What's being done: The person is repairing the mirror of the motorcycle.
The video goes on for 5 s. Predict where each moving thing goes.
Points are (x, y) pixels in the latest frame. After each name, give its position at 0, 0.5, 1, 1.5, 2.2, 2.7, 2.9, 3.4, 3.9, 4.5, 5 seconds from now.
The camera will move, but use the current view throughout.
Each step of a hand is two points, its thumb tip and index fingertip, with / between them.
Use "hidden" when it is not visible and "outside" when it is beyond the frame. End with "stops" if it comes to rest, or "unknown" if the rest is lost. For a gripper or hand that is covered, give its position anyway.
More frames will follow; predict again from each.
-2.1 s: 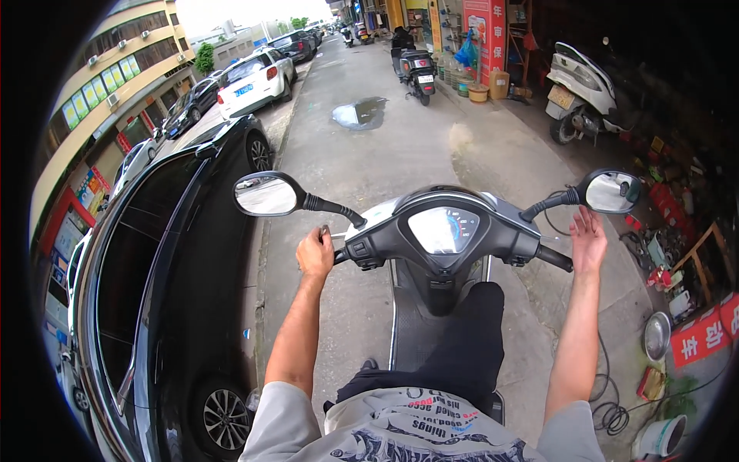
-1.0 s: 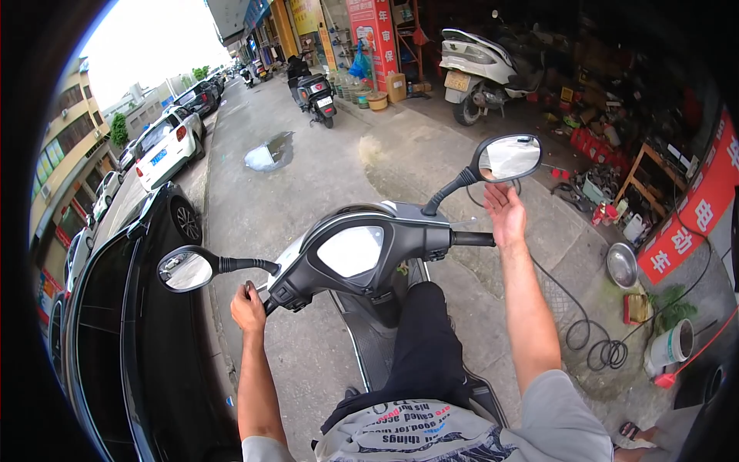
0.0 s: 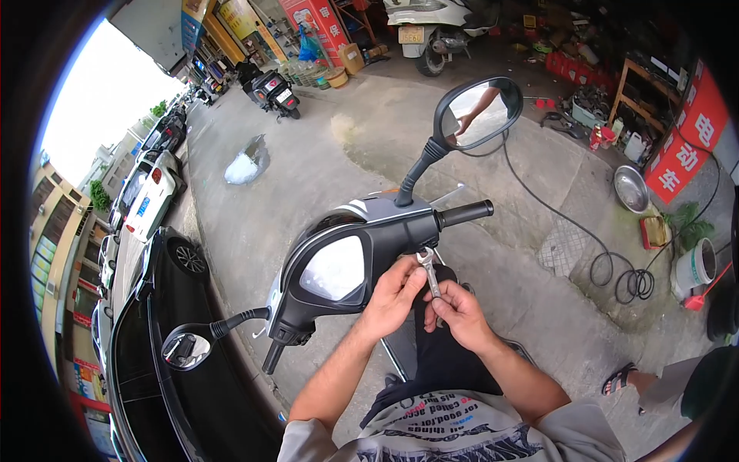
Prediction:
silver open-end wrenches: (432, 281) (467, 231) (471, 225) (460, 215) (438, 202) (433, 216) (429, 218) (429, 218) (430, 211) stops
left hand: (421, 267)/(429, 262) (406, 206)/(403, 191) (405, 200)/(401, 193) (408, 203)/(402, 192) (407, 196)/(402, 182) (404, 212)/(408, 181) (394, 205)/(399, 177) (390, 198)/(395, 176) (390, 197)/(397, 177) (430, 164)/(431, 164) (430, 163)/(429, 167)
right hand: (433, 301)/(427, 300) (470, 235)/(457, 233) (471, 232)/(459, 229) (463, 219)/(461, 209) (445, 214)/(442, 209) (439, 223)/(438, 220) (435, 226)/(435, 222) (434, 225)/(434, 221) (439, 221)/(437, 218) (439, 220)/(436, 216) (438, 214)/(437, 211)

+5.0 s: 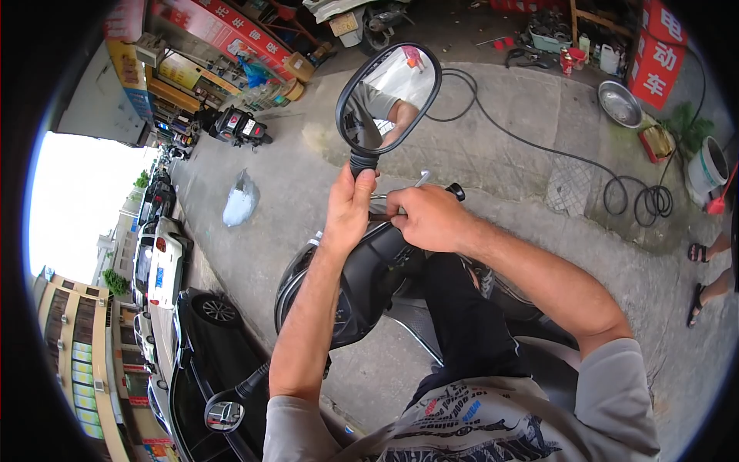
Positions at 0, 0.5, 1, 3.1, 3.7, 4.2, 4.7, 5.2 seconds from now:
black oval rear-view mirror: (389, 98) (393, 100) (398, 101) (384, 102) (381, 103) (381, 101) (391, 102) (416, 103)
silver open-end wrenches: (389, 217) (399, 219) (402, 210) (397, 189) (390, 184) (390, 179) (390, 198) (403, 193)
left hand: (369, 170)/(373, 172) (372, 172)/(375, 177) (376, 172)/(376, 178) (388, 166)/(380, 172) (375, 173)/(372, 176) (375, 170)/(369, 180) (357, 209)/(354, 183) (355, 227)/(351, 212)
right hand: (399, 221)/(397, 218) (405, 224)/(405, 217) (425, 210)/(420, 203) (415, 149)/(403, 148) (397, 141)/(387, 146) (390, 141)/(381, 147) (406, 152)/(404, 150) (422, 144)/(429, 150)

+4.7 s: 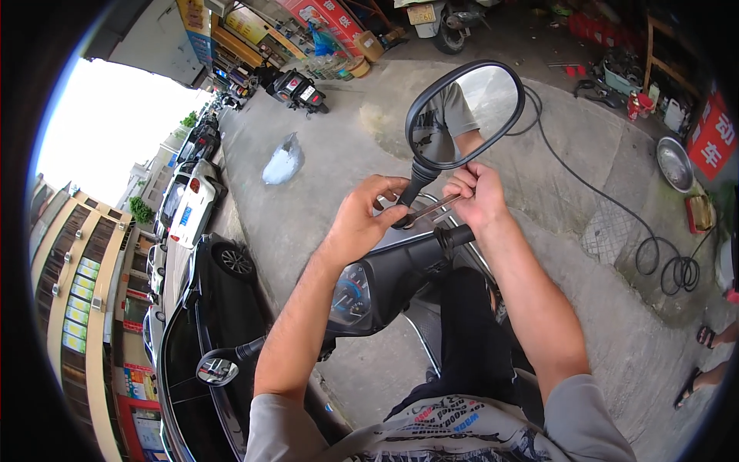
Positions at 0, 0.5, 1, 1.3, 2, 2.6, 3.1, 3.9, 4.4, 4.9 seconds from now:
black oval rear-view mirror: (464, 114) (485, 122) (482, 118) (483, 119) (480, 117) (470, 99) (473, 121) stops
silver open-end wrenches: (438, 206) (452, 204) (543, 186) (554, 191) (541, 229) (531, 225) hidden hidden (515, 215) (516, 215)
left hand: (404, 211)/(407, 185) (398, 227)/(397, 211) (409, 223)/(409, 202) (420, 225)/(422, 204) (455, 170)/(438, 153) (398, 216)/(399, 200) (338, 334)/(328, 325) (288, 344)/(292, 343) (287, 345)/(292, 345) unknown
right hand: (465, 164)/(463, 162) (482, 160)/(488, 169) (584, 135)/(574, 135) (593, 135)/(581, 137) (570, 172)/(561, 179) (535, 160)/(526, 169) (451, 195)/(455, 189) (454, 184)/(464, 182) stops

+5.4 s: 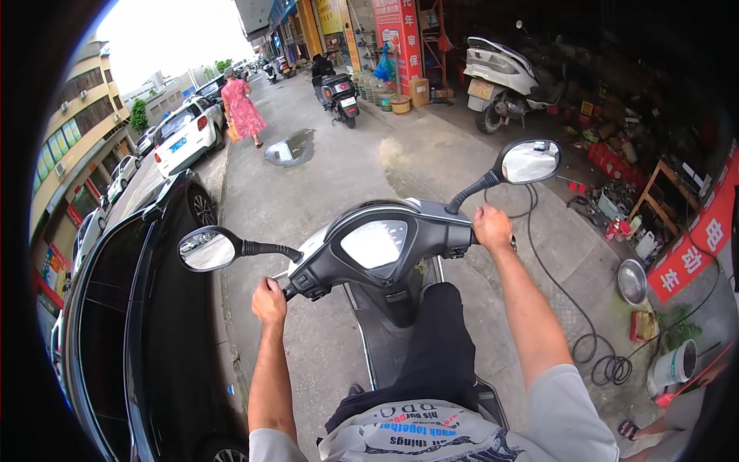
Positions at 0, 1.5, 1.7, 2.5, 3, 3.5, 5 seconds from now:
left hand: (271, 279)/(272, 284) (275, 278)/(275, 283) (274, 283)/(275, 288) (312, 313)/(311, 303) (303, 319)/(305, 304) (310, 304)/(316, 293) (301, 205)/(302, 208)
right hand: (480, 210)/(484, 214) (484, 208)/(488, 213) (484, 208)/(487, 214) (523, 320)/(531, 325) (377, 421)/(381, 424) outside (364, 216)/(367, 224)

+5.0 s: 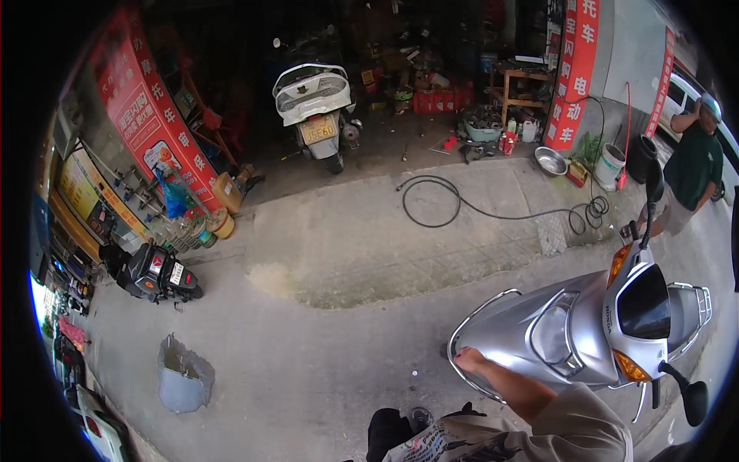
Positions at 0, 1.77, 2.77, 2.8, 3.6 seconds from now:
silver open-end wrenches: hidden (476, 92) (526, 74) (526, 74) hidden
left hand: (359, 435)/(363, 436) (476, 98)/(478, 100) (484, 100)/(482, 103) (484, 99)/(482, 103) (489, 109)/(490, 114)
right hand: (455, 358)/(458, 358) (474, 86)/(477, 86) (525, 74)/(529, 77) (522, 71)/(526, 74) (546, 62)/(551, 59)

